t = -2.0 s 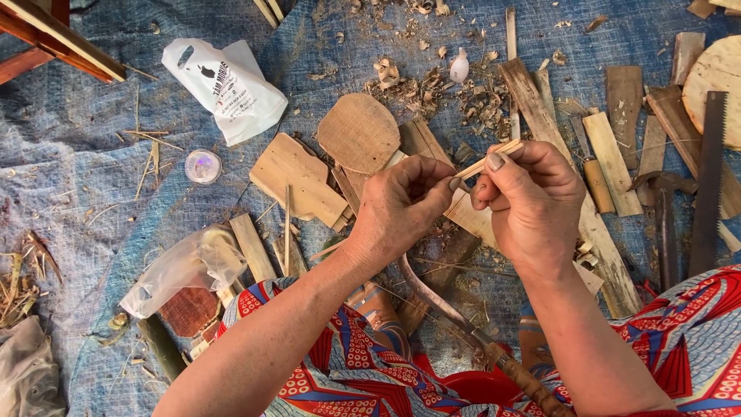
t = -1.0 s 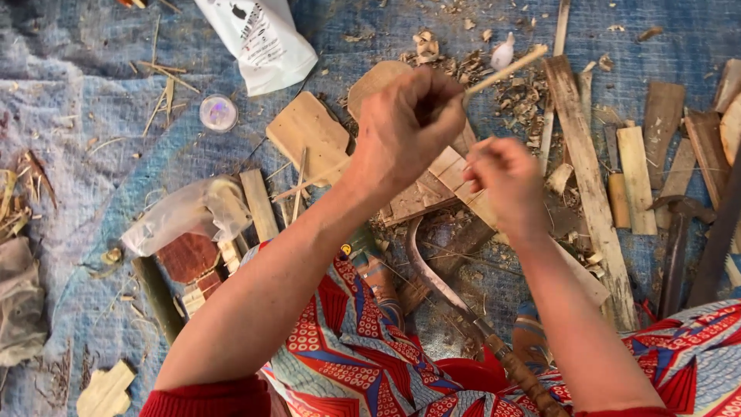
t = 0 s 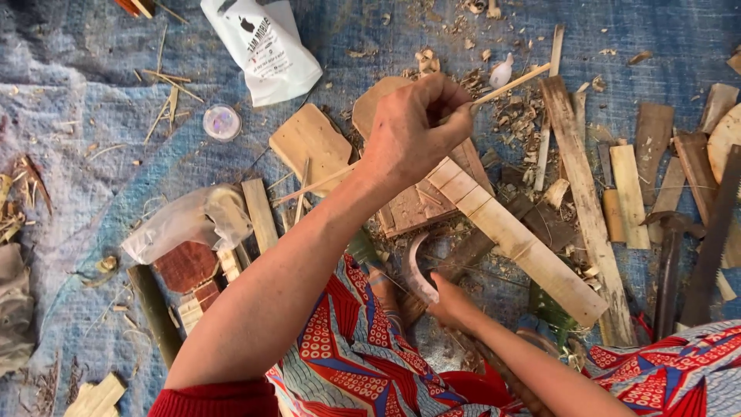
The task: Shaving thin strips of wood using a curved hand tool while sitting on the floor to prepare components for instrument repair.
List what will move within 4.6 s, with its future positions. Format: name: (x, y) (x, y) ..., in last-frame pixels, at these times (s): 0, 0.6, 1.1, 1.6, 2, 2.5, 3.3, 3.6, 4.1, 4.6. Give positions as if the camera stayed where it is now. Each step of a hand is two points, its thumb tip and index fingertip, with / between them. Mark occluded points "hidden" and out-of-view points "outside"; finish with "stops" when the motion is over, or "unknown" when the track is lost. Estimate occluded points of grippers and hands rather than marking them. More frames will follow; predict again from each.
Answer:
curved knife with wooden handle: (461, 328) (669, 284) (642, 262) (619, 236) (621, 225) (618, 221) (632, 224) (642, 224) (642, 225) (655, 225)
long thin bamboo strip: (411, 136) (415, 135) (500, 170) (489, 167) (493, 170) (505, 172) (516, 183) (521, 187) (519, 185) (525, 195)
left hand: (461, 116)/(465, 113) (467, 114)/(477, 114) (541, 177)/(547, 164) (532, 171)/(523, 173) (537, 176)/(537, 168) (540, 179)/(538, 179) (554, 194)/(558, 193) (557, 201)/(565, 195) (558, 198)/(572, 187) (554, 209)/(586, 199)
right hand: (432, 310)/(431, 271) (667, 316)/(631, 258) (591, 246)/(563, 147) (576, 234)/(546, 148) (570, 235)/(539, 156) (581, 233)/(564, 163) (596, 240)/(580, 176) (599, 241)/(589, 179) (607, 241)/(592, 176) (612, 249)/(591, 191)

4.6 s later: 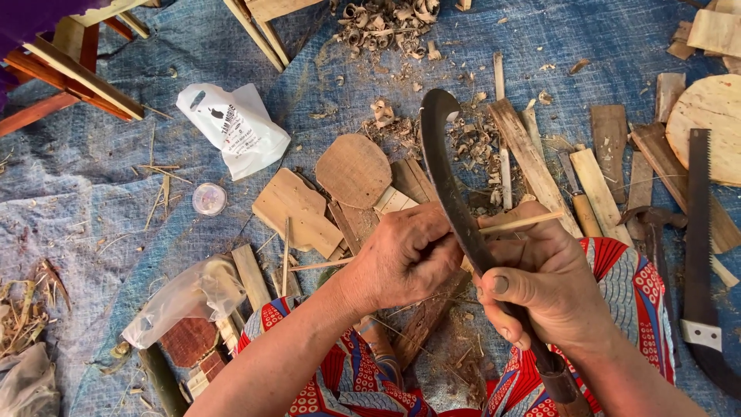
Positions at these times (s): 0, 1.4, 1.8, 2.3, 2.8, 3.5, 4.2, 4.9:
curved knife with wooden handle: (487, 266) (486, 272) (486, 265) (478, 274) (486, 265) (495, 264) (431, 320) (441, 364)
long thin bamboo strip: (427, 241) (421, 248) (422, 253) (414, 250) (421, 253) (434, 246) (312, 160) (352, 187)
left hand: (456, 249)/(477, 237) (451, 257)/(454, 258) (460, 256)/(462, 256) (452, 254)/(436, 264) (466, 253)/(481, 240) (467, 247)/(474, 247) (341, 130)/(342, 132) (391, 166)/(400, 156)
right hand: (496, 282)/(483, 228) (492, 285)/(479, 234) (493, 282)/(493, 238) (487, 293)/(472, 229) (494, 274)/(487, 244) (504, 279)/(505, 239) (423, 323)/(405, 274) (424, 260)/(402, 236)

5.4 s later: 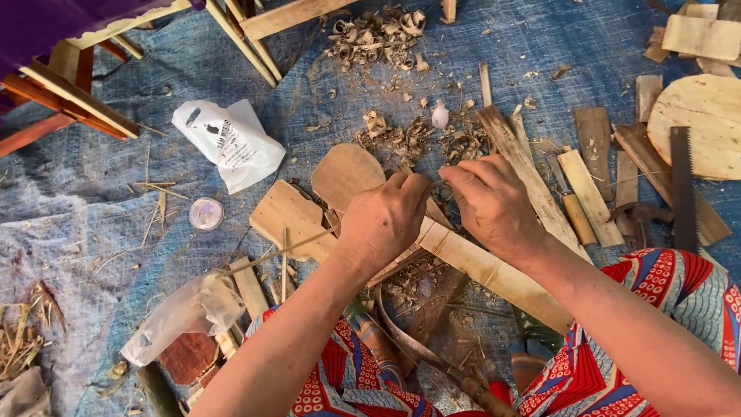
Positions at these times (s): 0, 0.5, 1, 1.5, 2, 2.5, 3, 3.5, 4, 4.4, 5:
long thin bamboo strip: (361, 218) (367, 231) (373, 235) (404, 200) (424, 202) (436, 201) (438, 200) (441, 201) (443, 201) (442, 205) (447, 213)
short bamboo stick: hidden hidden hidden (464, 183) (458, 184) (463, 178) (464, 176) (465, 179) (468, 179) (476, 178) (491, 168)
left hand: (425, 194)/(416, 195) (423, 189)/(418, 193) (428, 227)/(439, 231) (439, 179)/(444, 161) (457, 184)/(455, 176) (448, 181)/(455, 168) (449, 184)/(454, 166) (448, 185)/(454, 168) (451, 186)/(458, 170) (453, 187)/(461, 171) (462, 207)/(457, 196)
right hand: (451, 176)/(439, 166) (448, 179)/(442, 174) (475, 224)/(456, 233) (466, 184)/(460, 177) (462, 186)/(457, 185) (458, 186)/(456, 180) (454, 186)/(457, 180) (458, 189)/(461, 183) (455, 190)/(458, 184) (459, 184)/(463, 181) (509, 167)/(504, 158)

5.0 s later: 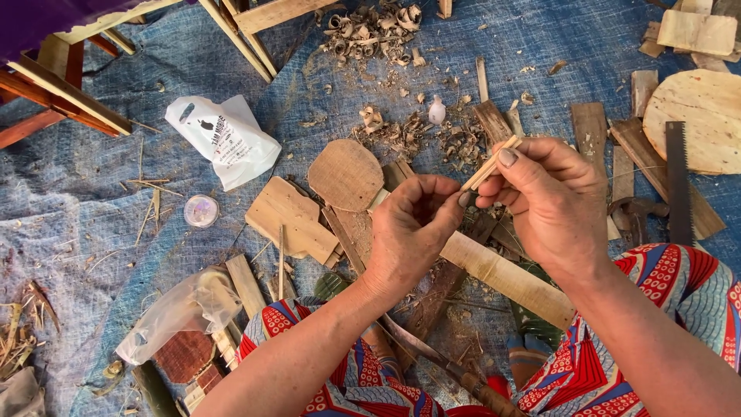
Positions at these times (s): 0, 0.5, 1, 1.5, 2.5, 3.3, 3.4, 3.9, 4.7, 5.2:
curved knife with wooden handle: (438, 360) (438, 360) (438, 360) (438, 360) (442, 375) (441, 341) (453, 321) (440, 296) (440, 302) (444, 302)
long thin bamboo strip: (446, 208) (447, 210) (443, 210) (355, 157) (347, 151) (415, 201) (422, 214) (423, 221) (423, 229) (423, 233)
short bamboo stick: (490, 163) (490, 167) (486, 169) (439, 196) (352, 247) hidden hidden hidden hidden hidden
left hand: (460, 203)/(456, 192) (459, 205)/(457, 196) (458, 206)/(454, 201) (371, 141)/(369, 134) (367, 138)/(367, 139) (442, 208)/(437, 199) (447, 220)/(442, 215) (446, 227)/(445, 218) (451, 231)/(442, 229) (451, 234)/(442, 235)
right hand: (508, 162)/(502, 153) (506, 169)/(499, 158) (502, 173)/(493, 161) (410, 233)/(405, 233) (424, 361)/(417, 342) (497, 324)/(457, 238) (495, 309)/(465, 219) (485, 293)/(467, 204) (480, 294)/(459, 211) (485, 290)/(467, 218)

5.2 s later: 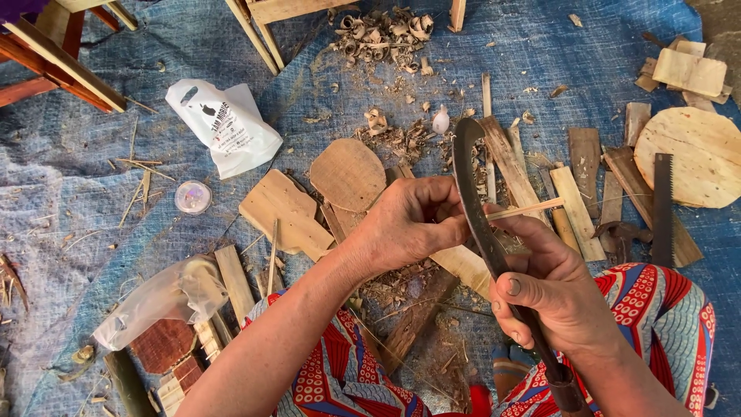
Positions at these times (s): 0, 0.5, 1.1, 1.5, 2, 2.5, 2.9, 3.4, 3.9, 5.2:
long thin bamboo strip: (446, 226) (446, 231) (441, 234) (446, 241) (445, 241) (448, 247) (444, 239) (446, 251) (443, 246) (437, 234)
left hand: (473, 228)/(464, 229) (471, 235)/(470, 236) (466, 242)/(468, 240) (474, 245)/(485, 243) (473, 250)/(496, 238) (474, 259)/(481, 256) (472, 248)/(479, 241) (468, 258)/(470, 258) (470, 251)/(477, 248) (469, 233)/(475, 242)
right hand: (507, 282)/(488, 215) (507, 278)/(495, 228) (504, 284)/(487, 207) (513, 283)/(515, 233) (510, 287)/(494, 233) (518, 289)/(503, 232) (513, 283)/(501, 225) (512, 286)/(505, 242) (502, 275)/(494, 229) (504, 269)/(499, 226)

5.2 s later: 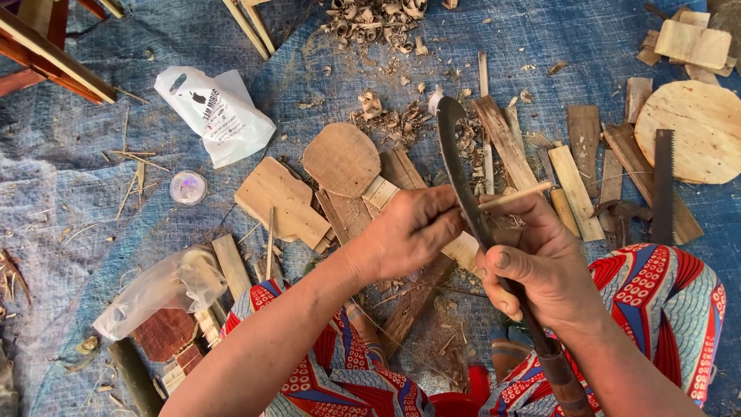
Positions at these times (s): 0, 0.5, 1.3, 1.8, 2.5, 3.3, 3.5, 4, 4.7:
curved knife with wooden handle: (496, 259) (492, 264) (435, 354) (432, 348) stops
long thin bamboo strip: (431, 224) (434, 237) (301, 163) (348, 174) (382, 179) (390, 179) (380, 151) (410, 178) (426, 192)
left hand: (464, 221)/(470, 231) (462, 247)/(455, 257) (337, 126)/(340, 128) (391, 147)/(392, 151) (426, 161)/(420, 165) (434, 164)/(443, 166) (418, 134)/(428, 123) (453, 151)/(450, 142) (451, 154)/(460, 149)
right hand: (498, 256)/(493, 213) (498, 268)/(493, 227) (398, 333)/(402, 330) (401, 275)/(398, 265) (453, 154)/(445, 147) (468, 172)/(458, 178) (479, 151)/(468, 145) (461, 156)/(459, 150) (476, 149)/(475, 151)

